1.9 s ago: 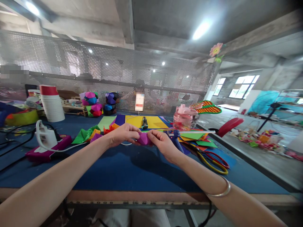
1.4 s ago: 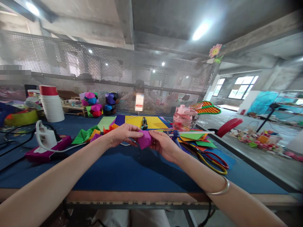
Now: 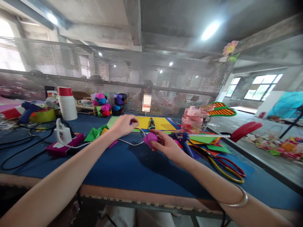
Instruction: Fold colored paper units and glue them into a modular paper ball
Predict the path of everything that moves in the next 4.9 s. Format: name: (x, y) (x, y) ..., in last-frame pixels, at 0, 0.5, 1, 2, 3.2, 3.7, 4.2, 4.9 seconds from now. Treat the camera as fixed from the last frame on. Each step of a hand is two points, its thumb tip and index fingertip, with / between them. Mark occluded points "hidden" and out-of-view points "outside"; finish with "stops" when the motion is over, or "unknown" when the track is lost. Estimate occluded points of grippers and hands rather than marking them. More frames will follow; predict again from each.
magenta folded paper unit: (151, 139) (152, 139) (154, 135) (156, 132) (158, 132) (158, 134) (158, 133) (155, 135)
orange folded paper unit: (120, 130) (119, 131) (138, 126) (144, 132) (151, 131) (151, 133) (150, 133) (146, 136)
left hand: (140, 125)/(139, 124) (121, 129)/(123, 127) (138, 122)/(136, 124) (146, 123)/(147, 126) (152, 134)/(157, 122) (152, 136)/(157, 125) (154, 136)/(158, 126) (153, 145)/(158, 125)
right hand: (150, 142)/(149, 132) (151, 140)/(150, 131) (154, 135)/(154, 127) (155, 135)/(154, 126) (157, 136)/(158, 121) (156, 137)/(156, 123) stops

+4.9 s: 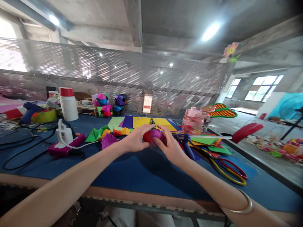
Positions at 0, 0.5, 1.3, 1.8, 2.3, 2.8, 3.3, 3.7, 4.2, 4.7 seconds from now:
magenta folded paper unit: (156, 136) (132, 102) (106, 84) (143, 118) (146, 124) (145, 123) (143, 120) (142, 121) (142, 122) (144, 124)
orange folded paper unit: (147, 137) (134, 115) (112, 99) (143, 129) (146, 136) (145, 135) (140, 133) (139, 133) (139, 134) (141, 136)
green folded paper unit: (94, 134) (94, 134) (133, 127) (159, 122) (155, 126) (154, 125) (157, 124) (155, 126) (154, 127) (153, 129)
left hand: (153, 146)/(159, 126) (136, 110)/(138, 105) (108, 89)/(114, 92) (148, 124)/(147, 115) (152, 130)/(151, 123) (151, 130)/(150, 123) (148, 125)/(147, 118) (145, 121)/(146, 120) (147, 123)/(148, 120) (147, 123)/(148, 120)
right hand: (155, 138)/(156, 125) (146, 132)/(143, 130) (104, 119)/(105, 116) (159, 122)/(162, 118) (153, 132)/(151, 118) (152, 127)/(150, 119) (153, 131)/(154, 118) (154, 134)/(151, 118) (155, 135)/(150, 119) (153, 137)/(149, 120)

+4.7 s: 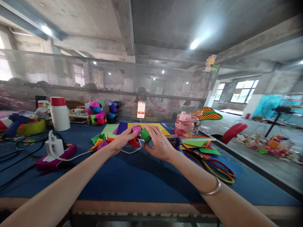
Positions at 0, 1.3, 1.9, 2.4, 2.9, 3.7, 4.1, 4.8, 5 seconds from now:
magenta folded paper unit: (137, 130) (137, 129) (141, 134) (141, 135) (143, 129) (141, 131) (137, 140) hidden hidden
orange folded paper unit: (134, 143) (135, 142) (139, 147) (138, 149) (139, 136) (142, 142) (143, 154) (119, 116) (119, 118)
green folded paper unit: (146, 135) (145, 134) (147, 141) (146, 143) (150, 136) (151, 134) (146, 141) (114, 105) (116, 106)
purple folded paper unit: (103, 145) (103, 145) (103, 145) (103, 145) (103, 145) (103, 145) (103, 145) (103, 145) (98, 149)
left hand: (140, 130)/(141, 126) (140, 129)/(141, 126) (142, 132)/(146, 130) (142, 133)/(146, 132) (145, 137)/(142, 125) (143, 134)/(144, 131) (145, 147)/(146, 131) (114, 109)/(115, 109) (116, 111)/(118, 109)
right hand: (146, 142)/(142, 126) (147, 132)/(150, 118) (148, 131)/(146, 135) (147, 133)/(145, 134) (149, 127)/(146, 135) (149, 126)/(148, 133) (143, 131)/(143, 135) (110, 153)/(112, 152) (92, 160)/(101, 150)

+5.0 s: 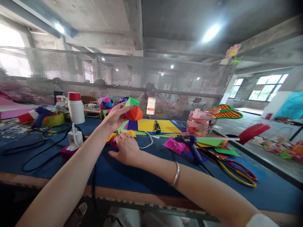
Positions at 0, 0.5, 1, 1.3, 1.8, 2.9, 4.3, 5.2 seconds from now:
orange folded paper unit: (135, 113) (139, 122) (148, 134) (149, 136) (149, 137) (152, 140) (154, 140) (153, 143)
green folded paper unit: (132, 102) (138, 111) (149, 122) (150, 123) (150, 124) (151, 127) (152, 127) (153, 128)
purple folded paper unit: (115, 143) (148, 130) (167, 130) (169, 134) (170, 137) (170, 137) (169, 134) (168, 134)
left hand: (132, 107)/(133, 105) (140, 115)/(138, 106) (151, 126)/(150, 115) (151, 128)/(153, 116) (152, 130)/(153, 118) (155, 131)/(157, 121) (157, 130)/(158, 122) (157, 132)/(158, 124)
right hand: (109, 153)/(116, 144) (152, 130)/(151, 131) (165, 122)/(160, 128) (163, 127)/(162, 133) (162, 129)/(161, 133) (163, 129)/(160, 132) (164, 130)/(159, 130) (161, 135)/(158, 130)

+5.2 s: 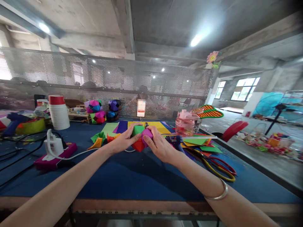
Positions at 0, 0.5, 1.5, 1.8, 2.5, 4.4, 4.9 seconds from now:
orange folded paper unit: (139, 145) (138, 146) (139, 144) (142, 137) (142, 137) (141, 140) (140, 140)
green folded paper unit: (139, 131) (139, 130) (139, 130) (143, 126) (144, 128) stops
left hand: (142, 134)/(144, 125) (141, 130)/(144, 125) (142, 131)/(143, 129) (138, 125)/(139, 126) (147, 141)/(147, 132) (143, 147)/(147, 133) (142, 147)/(146, 133)
right hand: (146, 136)/(144, 132) (145, 136)/(144, 132) (146, 131)/(145, 134) (149, 126)/(147, 132) (152, 126)/(148, 133) unknown

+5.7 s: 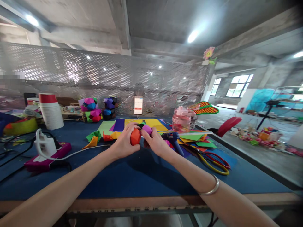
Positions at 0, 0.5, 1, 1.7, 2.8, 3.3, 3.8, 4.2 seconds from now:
magenta folded paper unit: hidden hidden hidden hidden hidden (134, 117) (137, 117) (136, 130)
orange folded paper unit: (135, 136) (135, 137) (136, 135) (136, 135) (132, 131) (129, 131) (131, 132) (138, 142)
purple folded paper unit: (147, 130) (147, 130) (147, 129) (145, 129) (143, 127) (137, 133) (137, 134) (149, 139)
left hand: (137, 144)/(142, 130) (137, 144)/(142, 131) (136, 142)/(141, 125) (139, 142)/(144, 120) (140, 138)/(141, 123) (131, 124)/(138, 121) (135, 127)/(139, 125) (139, 145)/(149, 133)
right hand: (141, 131)/(145, 133) (142, 131)/(144, 133) (143, 138)/(139, 128) (150, 125)/(144, 120) unknown

